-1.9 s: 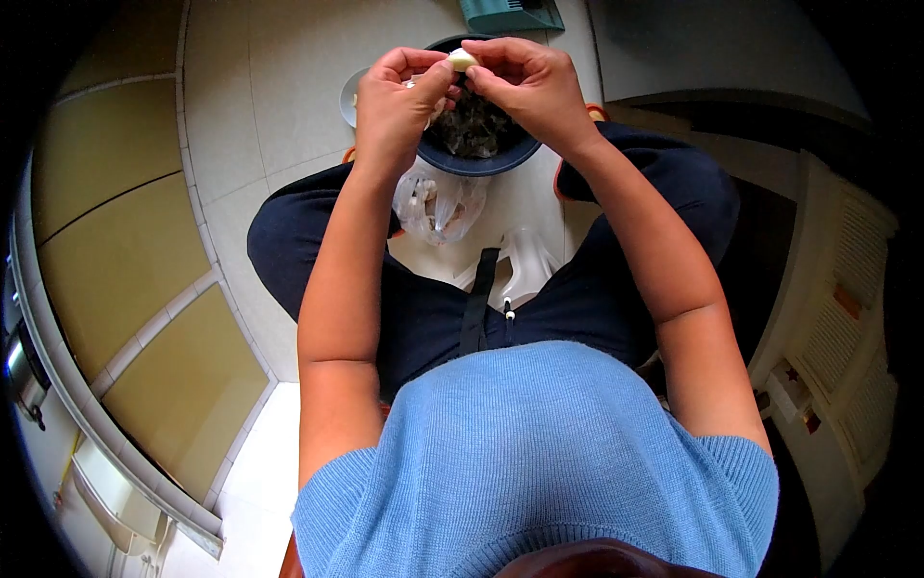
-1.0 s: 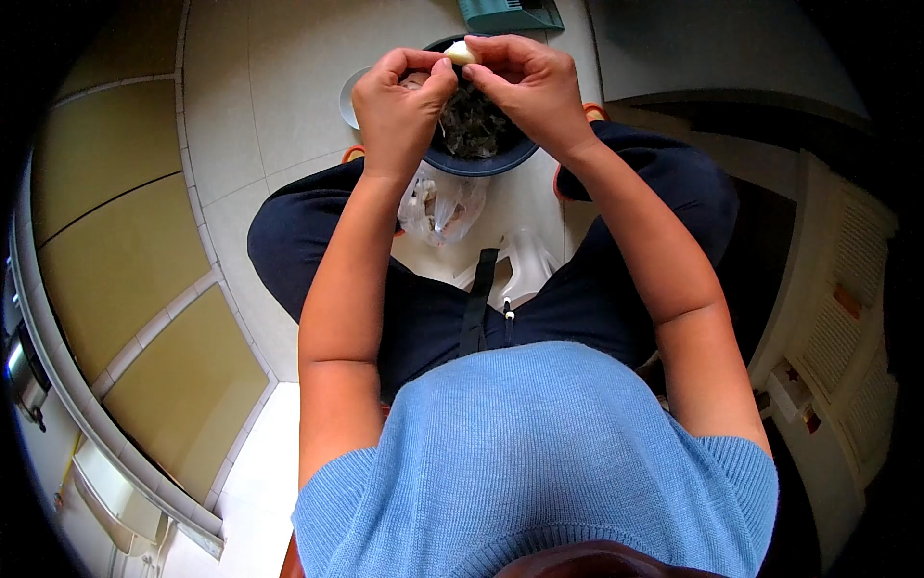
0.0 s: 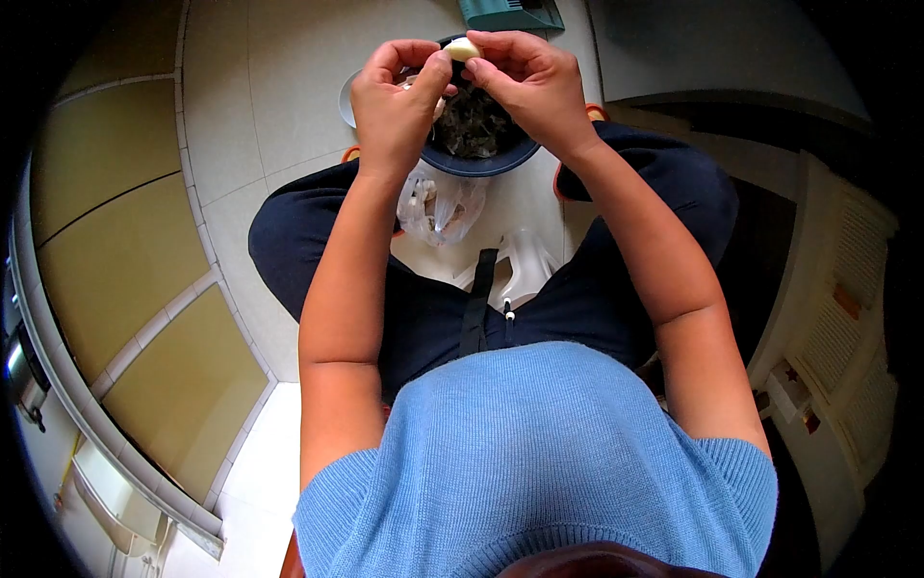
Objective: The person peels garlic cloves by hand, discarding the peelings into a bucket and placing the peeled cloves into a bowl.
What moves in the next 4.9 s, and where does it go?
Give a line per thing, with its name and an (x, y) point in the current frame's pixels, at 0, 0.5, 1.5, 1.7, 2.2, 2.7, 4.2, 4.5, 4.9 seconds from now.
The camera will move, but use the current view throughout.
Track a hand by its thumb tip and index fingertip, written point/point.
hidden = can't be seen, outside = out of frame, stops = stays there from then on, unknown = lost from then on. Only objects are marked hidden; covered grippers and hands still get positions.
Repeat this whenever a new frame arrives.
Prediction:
partial garlic bulb with papery skin: (424, 95) (413, 80) (431, 99) (435, 103) (439, 108) (436, 106) (429, 102) (433, 102) (430, 93)
right hand: (474, 65)/(470, 42) (475, 66)/(469, 42) (483, 57)/(478, 34) (484, 54)/(476, 31) (474, 63)/(470, 44) (471, 66)/(463, 49) (480, 52)/(472, 37) (485, 51)/(474, 38) (493, 54)/(482, 41)

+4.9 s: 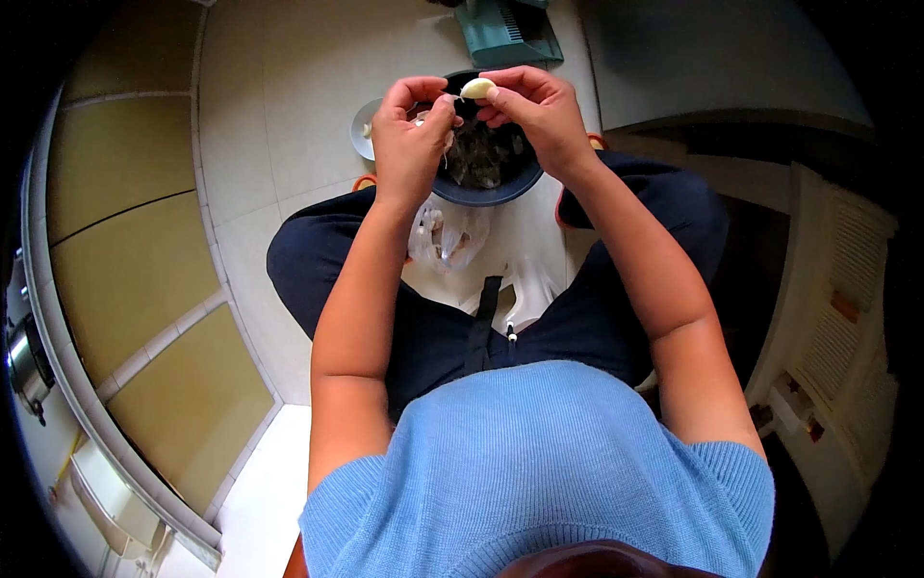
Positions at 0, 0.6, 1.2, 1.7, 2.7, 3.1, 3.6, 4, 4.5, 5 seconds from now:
left hand: (448, 94)/(448, 92) (462, 107)/(459, 108) (460, 114)/(457, 118) (461, 109)/(453, 111) (458, 99)/(457, 92) (470, 103)/(463, 91) (464, 104)/(456, 96) (446, 90)/(442, 84) (466, 99)/(461, 90) (463, 98)/(458, 91)
right hand: (491, 91)/(481, 78) (489, 92)/(474, 82) (482, 103)/(467, 92) (483, 99)/(469, 87) (483, 98)/(467, 79) (481, 99)/(470, 71) (481, 98)/(472, 75) (493, 85)/(480, 69) (499, 80)/(481, 71) (494, 84)/(474, 75)

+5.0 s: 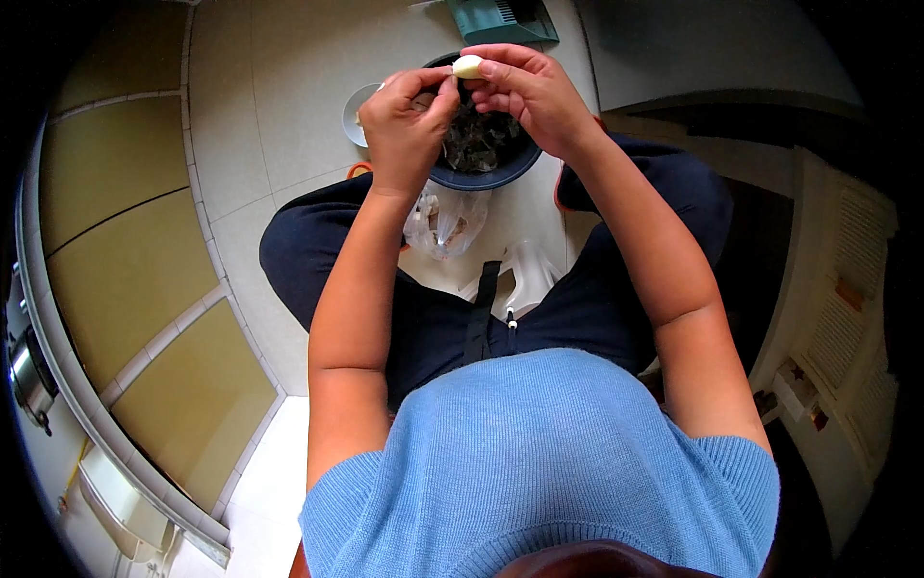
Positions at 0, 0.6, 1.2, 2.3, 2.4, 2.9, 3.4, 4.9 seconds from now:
pale garlic clove: (468, 66) (458, 83) (455, 85) (455, 74) (455, 72) (449, 81) (437, 74) (190, 175)
small peeled garlic clove: hidden hidden hidden hidden hidden (459, 75) (479, 62) hidden
partial garlic bulb with papery skin: (423, 111) (427, 127) (420, 131) (427, 129) (430, 126) (434, 127) (424, 119) (205, 205)
left hand: (453, 80)/(448, 73) (454, 87)/(452, 81) (438, 89)/(446, 89) (442, 79)/(449, 82) (442, 79)/(446, 81) (447, 81)/(449, 85) (426, 77)/(434, 80) (179, 194)/(188, 174)
right hand: (485, 65)/(465, 56) (471, 92)/(451, 69) (472, 94)/(450, 72) (474, 74)/(447, 64) (474, 72)/(451, 58) (465, 78)/(444, 71) (494, 52)/(459, 59) (370, 127)/(378, 124)

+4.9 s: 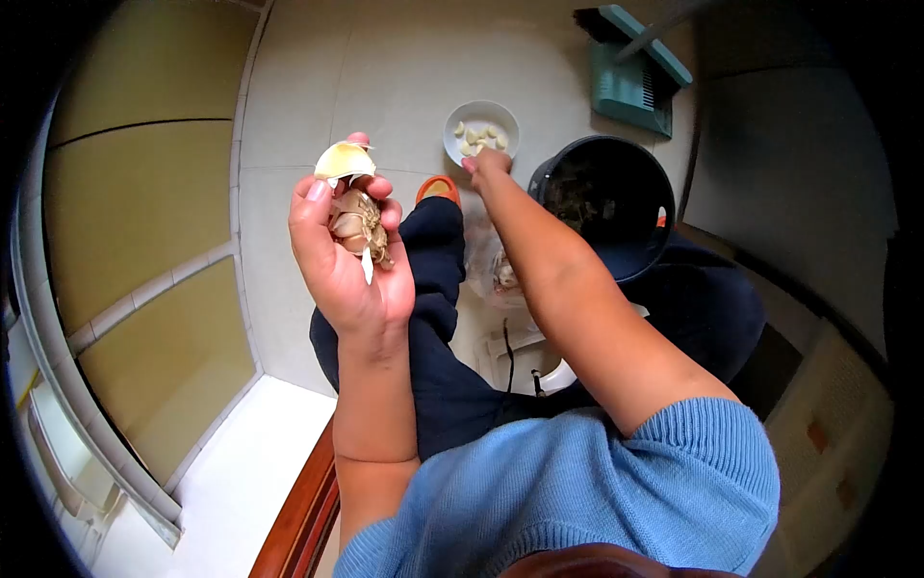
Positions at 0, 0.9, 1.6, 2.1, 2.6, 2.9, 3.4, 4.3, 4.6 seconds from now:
pale garlic clove: (344, 160) (643, 223) (703, 223) (694, 228) (701, 230) (708, 232) (707, 228) (694, 217) (697, 216)
partial garlic bulb with papery skin: (358, 225) (604, 261) (668, 258) (648, 261) (664, 273) (670, 280) (661, 276) (648, 258) hidden
left hand: (314, 184)/(338, 157) (635, 214)/(631, 220) (692, 229)/(690, 231) (688, 237)/(674, 233) (698, 241)/(692, 248) (703, 244)/(700, 255) (699, 245)/(692, 247) (682, 221)/(671, 226) (677, 218)/(664, 215)
right hand: (479, 149)/(483, 147) (669, 238)/(639, 213) (720, 215)/(694, 214) (709, 218)/(693, 219) (709, 217)/(690, 220) (718, 214)/(692, 222) (719, 228)/(693, 205) (699, 226)/(688, 201) (700, 225)/(690, 203)

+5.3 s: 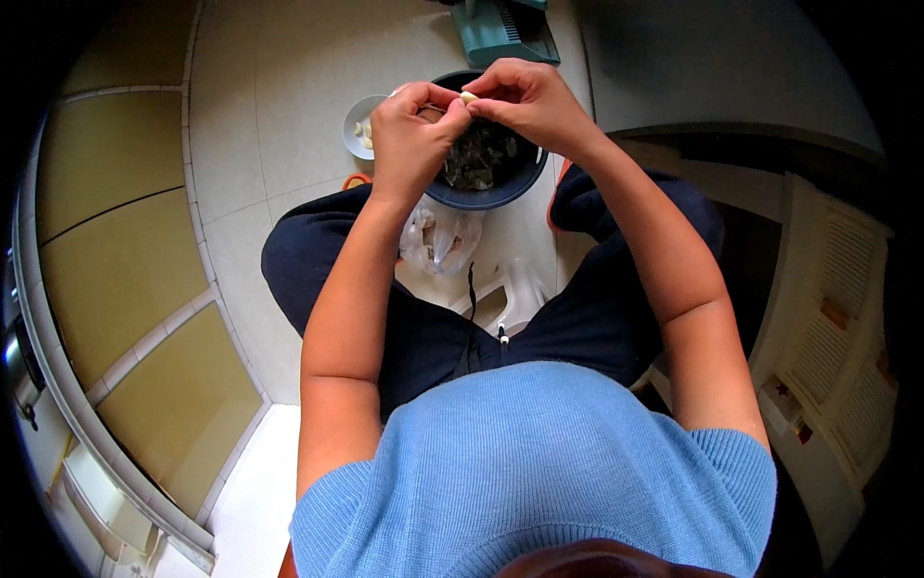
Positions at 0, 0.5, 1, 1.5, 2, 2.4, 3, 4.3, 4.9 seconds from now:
pale garlic clove: (469, 98) (467, 104) (467, 95) (474, 87) (474, 95) (477, 87) (483, 81) stops
right hand: (474, 104)/(469, 93) (477, 109)/(468, 100) (475, 100)/(464, 90) (477, 91)/(466, 85) (479, 94)/(465, 89) (482, 89)/(469, 82) (490, 76)/(475, 68) (495, 74)/(490, 75) (490, 83)/(483, 77)

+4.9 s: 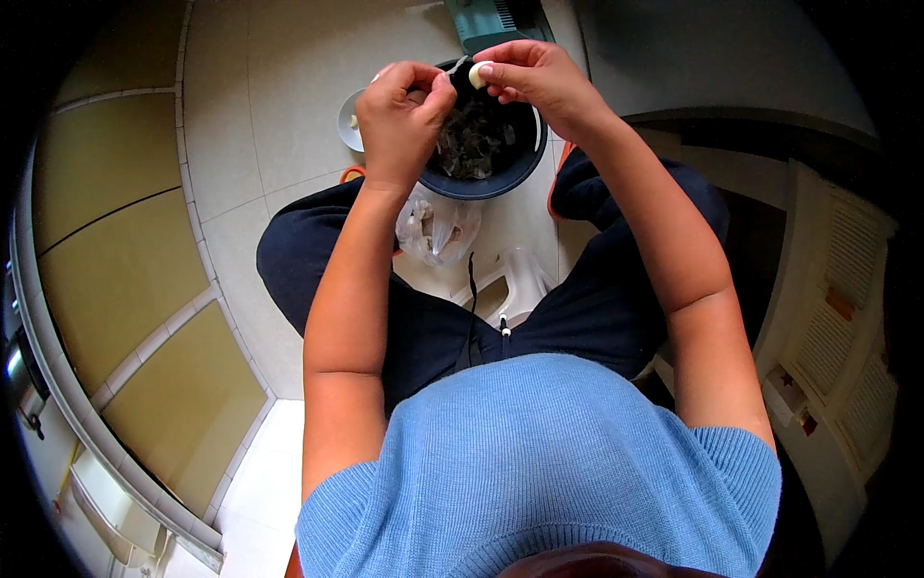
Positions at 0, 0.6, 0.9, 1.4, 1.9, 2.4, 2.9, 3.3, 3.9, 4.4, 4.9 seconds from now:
pale garlic clove: (478, 75) (486, 51) (492, 42) (466, 53) (368, 118) (380, 119) (380, 119) hidden hidden hidden hidden
left hand: (448, 79)/(440, 81) (442, 82)/(438, 78) (449, 83)/(446, 87) (423, 95)/(419, 94) (425, 181)/(420, 181) (412, 166)/(409, 166) (458, 126)/(449, 128) (447, 72)/(480, 82) (430, 63)/(459, 66) (439, 74)/(443, 55) (470, 113)/(436, 48)
right hand: (482, 70)/(476, 64) (504, 46)/(482, 35) (512, 38)/(487, 27) (469, 49)/(460, 41) (360, 114)/(358, 116) (334, 102)/(337, 102) (464, 61)/(452, 57) (507, 99)/(503, 108) (465, 126)/(463, 127) (465, 109)/(466, 121) (478, 107)/(477, 114)

